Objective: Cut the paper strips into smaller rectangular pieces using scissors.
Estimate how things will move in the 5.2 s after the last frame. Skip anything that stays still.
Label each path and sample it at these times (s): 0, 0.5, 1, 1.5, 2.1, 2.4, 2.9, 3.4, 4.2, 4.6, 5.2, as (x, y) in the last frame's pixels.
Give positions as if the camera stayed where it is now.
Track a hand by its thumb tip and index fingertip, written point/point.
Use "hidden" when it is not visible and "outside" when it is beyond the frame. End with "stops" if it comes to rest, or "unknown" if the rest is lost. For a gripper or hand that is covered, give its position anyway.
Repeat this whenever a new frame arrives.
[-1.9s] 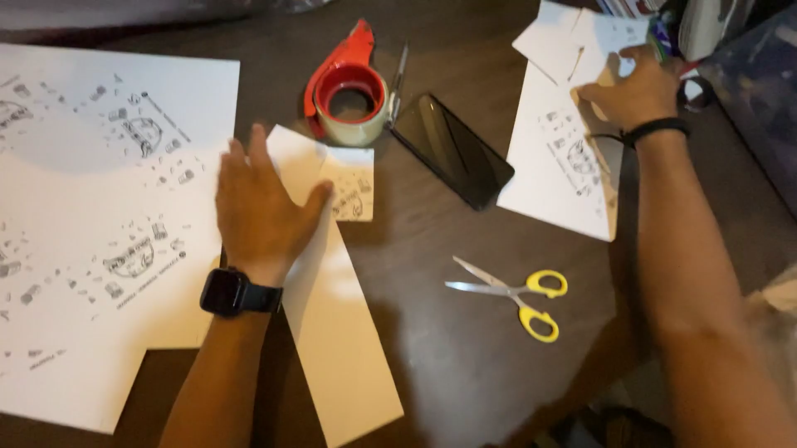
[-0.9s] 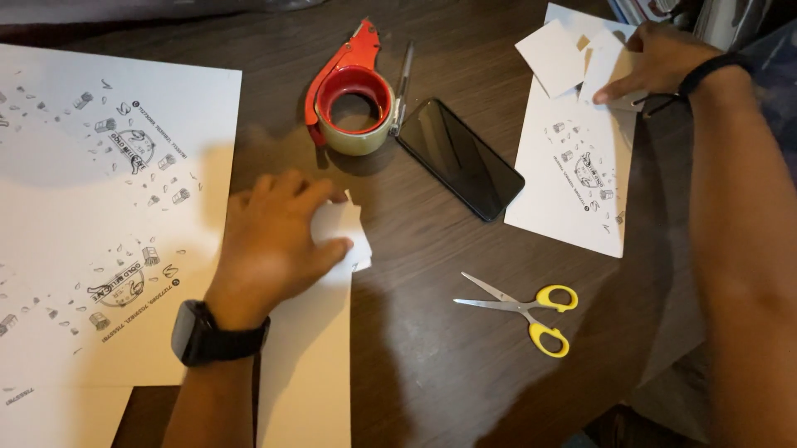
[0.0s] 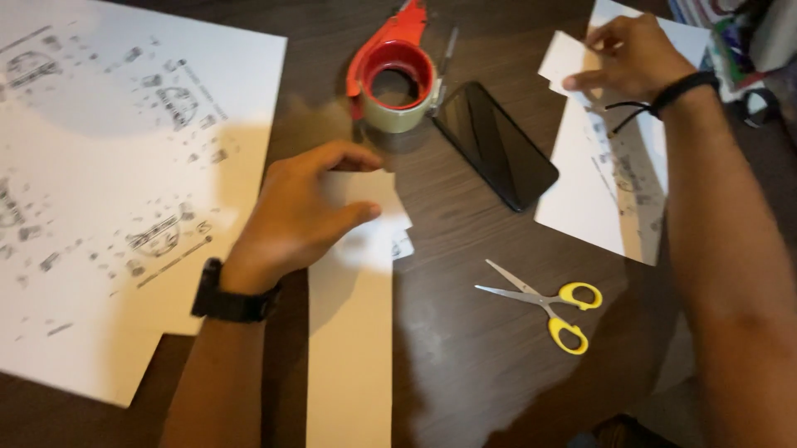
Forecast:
long white paper strip: (352, 317) (380, 325) (395, 301) (373, 325) (393, 343) (391, 346) (382, 342) (385, 335) (308, 273) (372, 283) (374, 288)
white paper square: (564, 57) (450, 227) (751, 159) (776, 175) (465, 262) (331, 253) (333, 245) (345, 245) (127, 238) (225, 297) (230, 304)
bunch of small paper pieces: (585, 77) (458, 247) (705, 143) (734, 161) (718, 181) hidden hidden hidden hidden hidden hidden
small printed paper piece: (401, 236) (430, 253) hidden hidden hidden hidden hidden hidden hidden hidden hidden
left hand: (373, 209)/(378, 167) (413, 215)/(418, 180) (375, 192)/(391, 129) (333, 244)/(325, 231) (332, 241)/(342, 236) (345, 237)/(335, 189) (329, 238)/(336, 210) (329, 238)/(338, 211) (144, 214)/(125, 169) (259, 270)/(247, 248) (280, 284)/(257, 269)
right hand: (566, 88)/(588, 59) (453, 241)/(437, 193) (720, 154)/(736, 142) (775, 174)/outside (508, 277)/(496, 279) (373, 273)/(367, 272) (376, 266)/(360, 266) (404, 231)/(413, 188) (207, 176)/(158, 126) (286, 236)/(264, 205) (303, 235)/(266, 222)

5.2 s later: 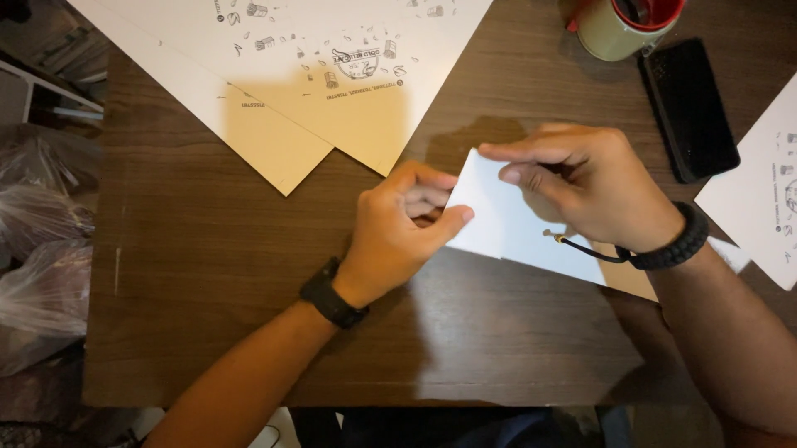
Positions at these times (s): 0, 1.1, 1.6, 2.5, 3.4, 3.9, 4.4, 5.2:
yellow-handled scissors: hidden (669, 283) (573, 336) (565, 316) (571, 316) (577, 324) (579, 328) (612, 303)
long white paper strip: (573, 253) (585, 135) (613, 149) (635, 218) (646, 245) (651, 248) (638, 234) (623, 147)
white paper square: (488, 209) (440, 161) (465, 188) (503, 223) (529, 252) (532, 257) (535, 268) (492, 236)
left hand: (468, 213)/(451, 190) (425, 168)/(423, 157) (446, 203)/(450, 185) (489, 233)/(493, 223) (508, 253)/(512, 236) (511, 258)/(514, 256) (514, 266)/(510, 273) (478, 227)/(448, 236)
right hand: (509, 175)/(484, 147) (688, 322)/(694, 275) (576, 410)/(553, 331) (576, 391)/(560, 300) (565, 385)/(557, 308) (575, 394)/(569, 311) (572, 380)/(558, 309) (626, 366)/(607, 304)

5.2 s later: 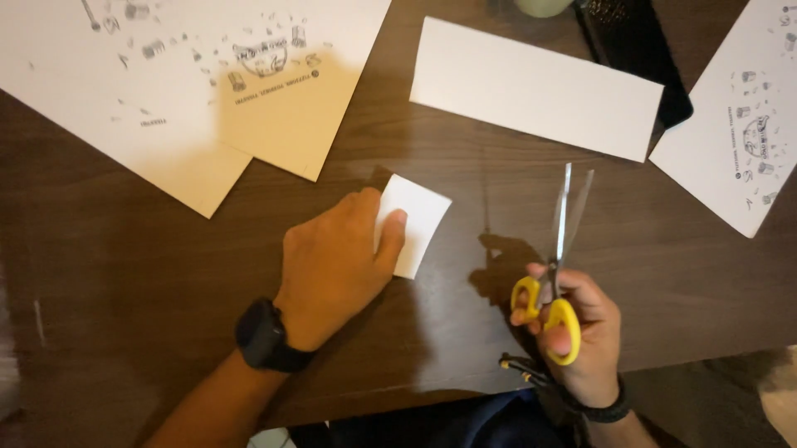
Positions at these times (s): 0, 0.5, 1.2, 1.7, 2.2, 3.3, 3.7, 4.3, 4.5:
yellow-handled scissors: (553, 274) (570, 252) (519, 254) (533, 252) stops
long white paper strip: (536, 88) (536, 88) (536, 88) (536, 88) (536, 88) (498, 119) (531, 123) (513, 136) (494, 80)
white paper square: (413, 224) (446, 183) (430, 218) (466, 288) (451, 293) (420, 127) (450, 131) (428, 154) (359, 99)
white paper square: hidden (416, 227) (440, 291) (458, 339) (426, 115) hidden hidden hidden hidden
left hand: (396, 217)/(368, 230) (424, 215)/(421, 137) (403, 245)/(412, 176) (436, 316)/(445, 318) (409, 133)/(419, 76) (397, 138)/(386, 60) (381, 145)/(393, 156) (390, 149)/(383, 129) (333, 93)/(335, 87)
right hand: (556, 344)/(543, 277) (545, 300)/(578, 241) (546, 294)/(551, 272) (473, 312)/(489, 255) (468, 318)/(479, 257) (458, 91)/(474, 72) (465, 119)/(489, 50) (444, 131)/(475, 16) (570, 212)/(560, 193)

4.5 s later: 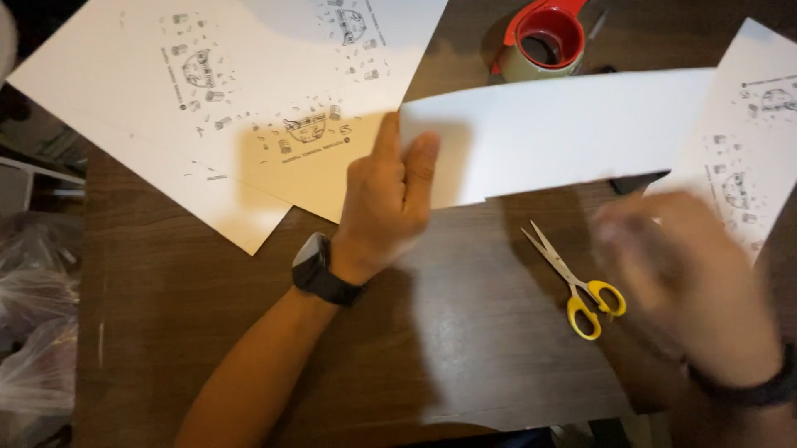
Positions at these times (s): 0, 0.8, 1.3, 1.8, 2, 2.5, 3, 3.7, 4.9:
yellow-handled scissors: (573, 283) (561, 294) (559, 304) (561, 305) (562, 313) (568, 325) (565, 310) (630, 271) (530, 320)
long white paper strip: (560, 134) (583, 117) (669, 196) (664, 207) (667, 217) (659, 223) (644, 224) (644, 224) (536, 226)
white paper square: (446, 149) (444, 150) (517, 215) (523, 220) (530, 231) (544, 255) (530, 262) (486, 220) (463, 241)
left hand: (430, 145)/(424, 141) (428, 146)/(423, 152) (498, 210)/(491, 203) (504, 218)/(485, 223) (509, 224)/(488, 240) (526, 244)/(517, 243) (518, 248)/(515, 242) (471, 212)/(471, 210) (442, 234)/(433, 236)
right hand: (618, 239)/(608, 223) (588, 340)/(586, 281) (563, 377)/(551, 291) (558, 381)/(555, 299) (556, 379)/(549, 304) (560, 377)/(559, 317) (547, 343)/(550, 301) (625, 307)/(635, 287) (558, 235)/(554, 188)

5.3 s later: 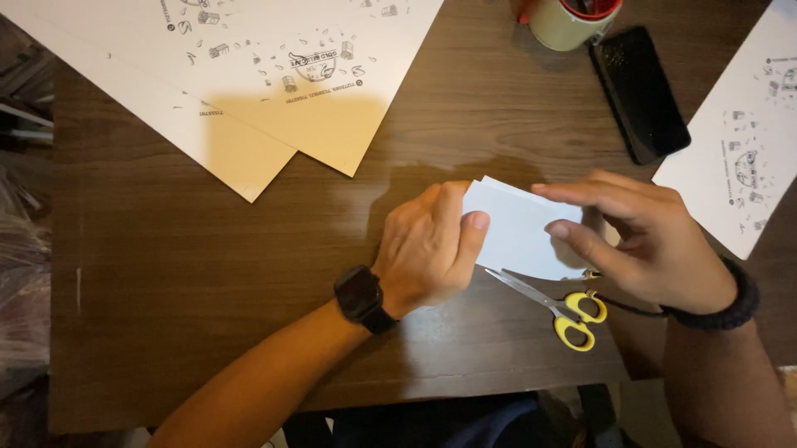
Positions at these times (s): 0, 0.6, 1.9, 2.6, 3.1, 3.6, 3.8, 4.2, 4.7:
yellow-handled scissors: (553, 305) (553, 305) (536, 310) (529, 295) (539, 299) (541, 296) (542, 296) (549, 289) (521, 293)
long white paper strip: (554, 236) (546, 228) (577, 155) (584, 190) (602, 217) (614, 223) (596, 205) (593, 206) (646, 73)
white paper square: (501, 227) (497, 229) (455, 185) (476, 212) (498, 238) (502, 243) (505, 246) (507, 255) (446, 189)
left hand: (477, 217)/(470, 194) (476, 223)/(469, 198) (429, 190)/(417, 164) (449, 213)/(435, 195) (471, 232)/(460, 216) (479, 237)/(469, 231) (481, 238)/(469, 232) (487, 244)/(475, 236) (421, 185)/(410, 159)
right hand: (557, 230)/(537, 190) (558, 221)/(536, 181) (531, 369)/(527, 300) (523, 362)/(519, 292) (534, 352)/(534, 297) (531, 345)/(530, 301) (536, 347)/(538, 301) (551, 336)/(545, 294) (524, 327)/(525, 295)

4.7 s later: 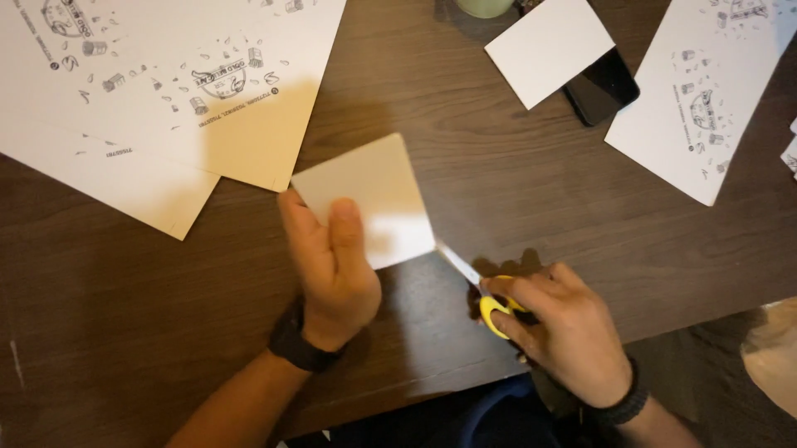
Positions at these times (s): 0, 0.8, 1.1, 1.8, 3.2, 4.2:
long white paper strip: (550, 47) (536, 59) (475, 173) (484, 168) (457, 283) (424, 191)
white paper square: (370, 203) (369, 198) (367, 195) (389, 206) (439, 251) (370, 201)
left hand: (338, 206)/(328, 177) (336, 188)/(345, 185) (331, 186)/(339, 180) (361, 198)/(367, 196) (409, 249)/(400, 212) (340, 206)/(330, 196)
right hand: (491, 319)/(487, 288) (506, 123)/(513, 82) (483, 208)/(509, 190) (495, 198)/(527, 129) (486, 258)/(449, 241) (504, 327)/(489, 289)

